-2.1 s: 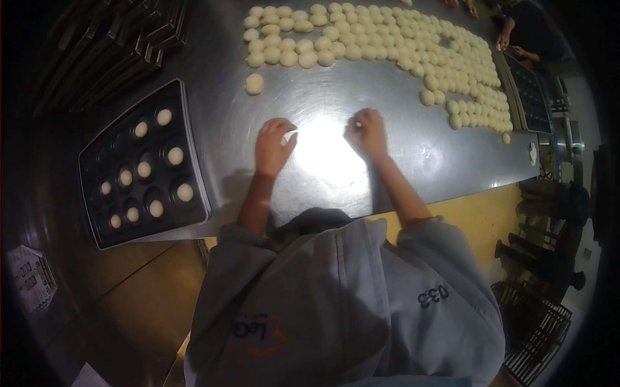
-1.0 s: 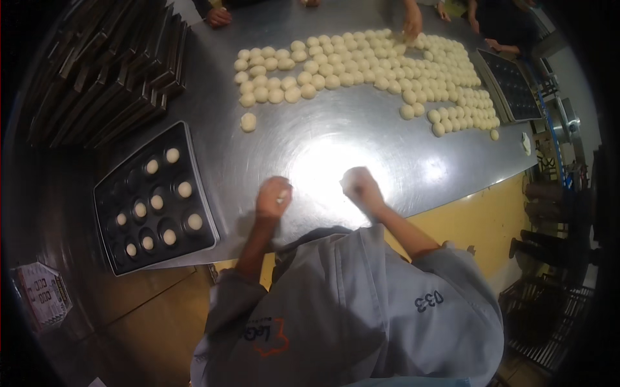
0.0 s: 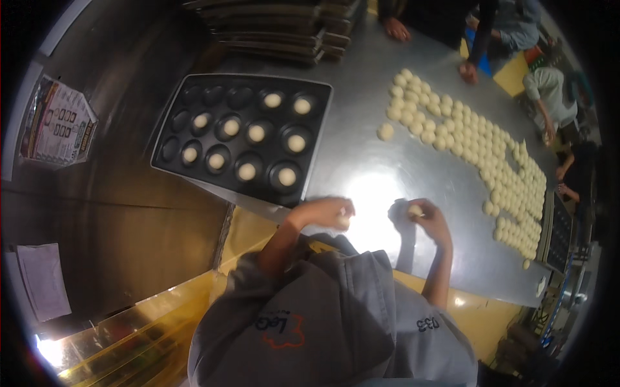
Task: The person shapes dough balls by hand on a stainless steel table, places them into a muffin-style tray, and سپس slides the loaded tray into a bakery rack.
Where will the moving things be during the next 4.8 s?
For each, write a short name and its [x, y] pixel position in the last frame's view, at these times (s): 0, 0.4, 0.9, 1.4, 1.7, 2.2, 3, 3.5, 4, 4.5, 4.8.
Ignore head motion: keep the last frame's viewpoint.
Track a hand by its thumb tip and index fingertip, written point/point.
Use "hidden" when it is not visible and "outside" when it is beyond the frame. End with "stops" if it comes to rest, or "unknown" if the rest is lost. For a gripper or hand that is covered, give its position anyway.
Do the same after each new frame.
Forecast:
round dough ball: [342, 222] [248, 181] [168, 146] stops
round dough ball: [416, 211] [258, 110] [243, 96] stops
round dough ball: [386, 132] [386, 132] [386, 132] [386, 132] [385, 132] [363, 195] [372, 210] [365, 180] [374, 195] [370, 190] [280, 192]
round dough ball: [428, 137] [428, 137] [428, 137] [428, 137] [430, 134] [423, 217] [413, 231] [437, 216] [421, 217] [432, 222] [422, 211]
left hand: [344, 229]/[349, 215] [211, 228]/[206, 212] [180, 148]/[172, 137] [242, 106]/[232, 92] [379, 139]/[387, 127] [370, 187]/[369, 175] [376, 207]/[378, 201] [371, 191]/[373, 183] [378, 196]/[381, 180] [365, 204]/[373, 186] [280, 204]/[285, 178]
right hand: [409, 216]/[409, 206] [258, 118]/[259, 104] [274, 127]/[276, 111] [394, 229]/[402, 224] [419, 139]/[425, 133] [424, 203]/[436, 198] [412, 227]/[417, 226] [424, 216]/[426, 216] [418, 216]/[424, 212] [426, 226]/[431, 214] [415, 211]/[418, 203]

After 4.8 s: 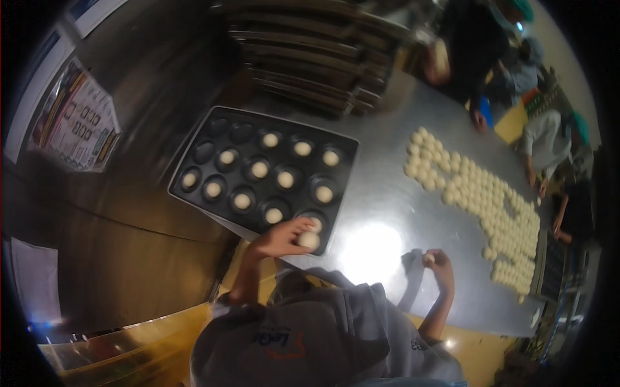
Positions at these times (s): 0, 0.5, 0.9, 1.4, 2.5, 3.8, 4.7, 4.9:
round dough ball: [308, 241] [204, 150] stops
round dough ball: [429, 258] [257, 129] [241, 134] stops
round dough ball: hidden hidden hidden hidden [430, 224] [434, 246] [417, 266] [426, 268]
round dough ball: hidden hidden hidden hidden [420, 220] [378, 230] [380, 256] [377, 253]
left hand: [306, 252]/[311, 227] [210, 153]/[206, 145] [214, 161]/[209, 143] [201, 188]/[194, 171] [365, 257]/[367, 237] [382, 243]/[384, 238] [388, 260]/[391, 252] [376, 264]/[382, 246]
right hand: [423, 259]/[425, 252] [258, 136]/[261, 120] [242, 148]/[244, 131] [407, 176]/[408, 165] [427, 227]/[429, 217] [418, 252]/[423, 249] [410, 268]/[417, 257] [416, 280]/[432, 263]

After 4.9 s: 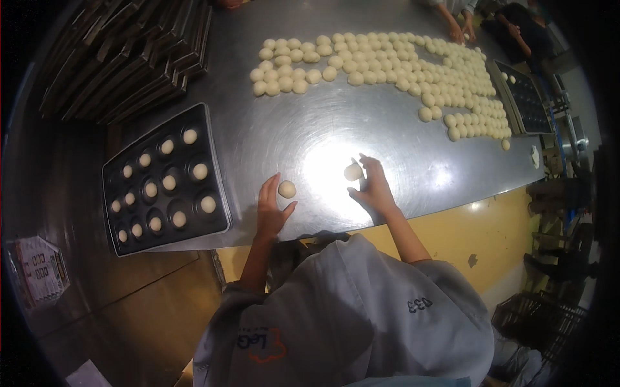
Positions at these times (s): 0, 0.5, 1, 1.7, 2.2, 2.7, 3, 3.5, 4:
round dough ball: [122, 235] [122, 235] [122, 235] [122, 235] [122, 235] [122, 235] [123, 236] [118, 240] [115, 246]
round dough ball: [145, 160] [145, 160] [145, 160] [145, 160] [145, 160] [145, 160] [145, 160] [139, 164] [135, 168]
round dough ball: [116, 205] [116, 205] [116, 205] [116, 205] [116, 205] [116, 205] [116, 206] [111, 211] [109, 216]
round dough ball: [127, 171] [127, 171] [127, 171] [127, 171] [127, 171] [127, 171] [127, 172] [121, 177] [118, 182]
round dough ball: [353, 171] [319, 166] [132, 183] [111, 183] [111, 183] [111, 183] [110, 184] [106, 189] [104, 195]
round dough ball: [287, 189] [270, 210] [156, 255] [119, 238] [277, 158] [264, 162] stops
left hand: [295, 199]/[287, 179] [277, 217]/[276, 196] [166, 257]/[155, 243] [133, 238]/[111, 225] [140, 205]/[118, 187] [132, 239]/[122, 235] [126, 237]/[125, 238] [120, 244]/[119, 244] [119, 243]/[120, 248]
right hand: [352, 188]/[358, 162] [318, 177]/[311, 160] [139, 187]/[132, 177] [125, 217]/[125, 204] [278, 161]/[287, 150] [246, 177]/[261, 175] [247, 171]/[260, 176] [248, 166]/[261, 170] [251, 168]/[257, 177]

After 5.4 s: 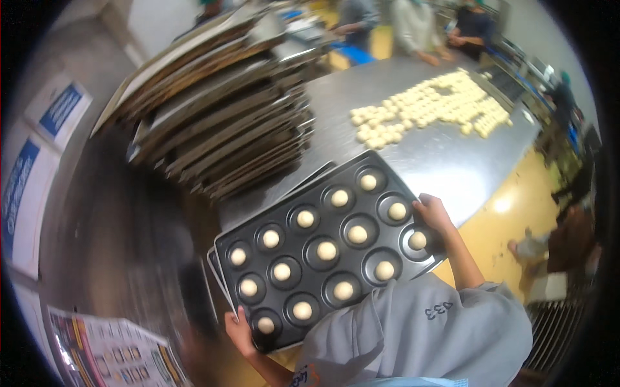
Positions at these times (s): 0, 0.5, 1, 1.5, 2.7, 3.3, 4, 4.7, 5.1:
black muffin-style tray: [326, 252] [402, 230] [492, 253] [502, 340] [508, 299] [510, 291] [503, 302] [520, 335] [549, 330]
round dough ball: [265, 325] [331, 278] [469, 243] [472, 308] [480, 275] [483, 262] [480, 263] [535, 280] [565, 280]
round dough ball: [305, 219] [403, 191] [511, 228] [537, 319] [541, 276] [545, 271] [542, 280] [551, 332] hidden
round dough ball: [249, 287] [327, 231] [481, 210] [508, 289] [513, 252] [516, 241] [513, 248] [550, 284] [577, 282]
round dough ball: [270, 238] [369, 192] [504, 210] [536, 300] [539, 257] [543, 249] [540, 259] [558, 310] hidden
round dough ball: [238, 256] [325, 193] [486, 185] [530, 277] [535, 237] [537, 226] [533, 238] [559, 288] hidden
left hand: [240, 307]/[238, 318] [285, 246]/[281, 247] [420, 190]/[406, 193] [509, 277]/[504, 271] [509, 242]/[507, 234] [505, 229]/[505, 223] [507, 233]/[507, 228] [541, 272]/[537, 264] [564, 268]/[562, 263]
right hand: [414, 202]/[420, 206] [481, 234]/[482, 239] [516, 304]/[513, 309] outside [498, 364]/[491, 367] [500, 355]/[491, 361] [489, 370]/[479, 375] outside outside

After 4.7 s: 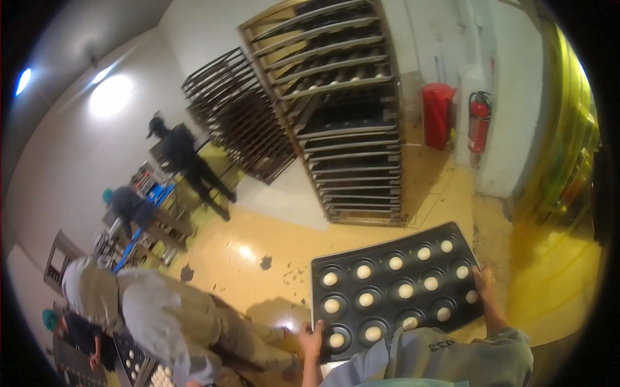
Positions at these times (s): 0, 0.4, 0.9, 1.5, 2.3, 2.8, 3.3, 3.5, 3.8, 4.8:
black muffin-style tray: [401, 290] [375, 230] [346, 148] [345, 121] [349, 113] [360, 111] hidden hidden hidden hidden
round dough ball: [337, 341] [315, 276] [281, 171] [289, 129] [306, 102] hidden hidden hidden hidden hidden
round dough ball: [395, 263] [366, 197] [335, 117] [337, 98] hidden hidden hidden hidden hidden hidden
round dough ball: [332, 306] [308, 243] [283, 145] [295, 113] hidden hidden hidden hidden hidden hidden
round dough ball: [363, 272] [335, 207] [310, 122] [318, 101] hidden hidden hidden hidden hidden hidden
round dough ball: [330, 279] [304, 216] [285, 126] [300, 102] hidden hidden hidden hidden hidden hidden
left hand: [320, 323]/[312, 331] [296, 262]/[292, 271] [274, 157]/[270, 163] [283, 124]/[279, 130] [332, 112]/[329, 105] [353, 164]/[345, 152] [347, 369]/[341, 374] outside outside unknown
right hand: [475, 270]/[482, 270] [451, 204]/[457, 208] [420, 139]/[421, 135] [406, 113]/[408, 109] [396, 173]/[395, 175] [379, 206]/[379, 205] [364, 234]/[365, 232] [349, 270]/[348, 268] [352, 351]/[348, 354] outside

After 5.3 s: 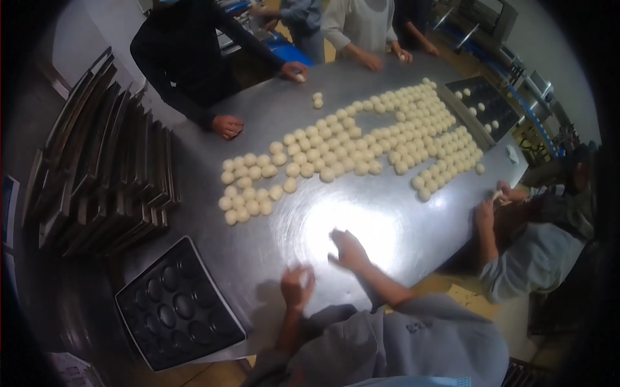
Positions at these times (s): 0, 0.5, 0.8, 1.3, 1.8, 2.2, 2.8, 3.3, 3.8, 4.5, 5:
round dough ball: [302, 279] [276, 291] [282, 285] [304, 265] [266, 291] [228, 316] [220, 322] stops
round dough ball: [341, 250] [376, 252] [373, 257] [343, 245] [321, 250] [202, 294] stops
round dough ball: hidden hidden hidden hidden hidden hidden [327, 174] [271, 294] [286, 272] [298, 257] [325, 268]
round dough ball: hidden hidden hidden hidden hidden hidden [338, 173] [382, 245] [362, 231] [355, 223] [347, 255]
left hand: [307, 281]/[302, 277] [284, 271]/[282, 268] [303, 260]/[300, 257] [310, 263]/[307, 257] [269, 299]/[253, 282] [237, 319]/[217, 310] [259, 288]/[245, 272] [272, 288]/[262, 280] [302, 275]/[299, 271] [312, 264]/[310, 261] [328, 264]/[325, 259]
right hand: [338, 254]/[341, 242] [365, 260]/[368, 254] [366, 258]/[367, 251] [348, 246]/[351, 243] [329, 255]/[322, 241] [220, 298]/[206, 285] [326, 183]/[328, 168] [379, 246]/[384, 234] [354, 245]/[355, 238] [349, 237]/[352, 231] [348, 256]/[344, 245]

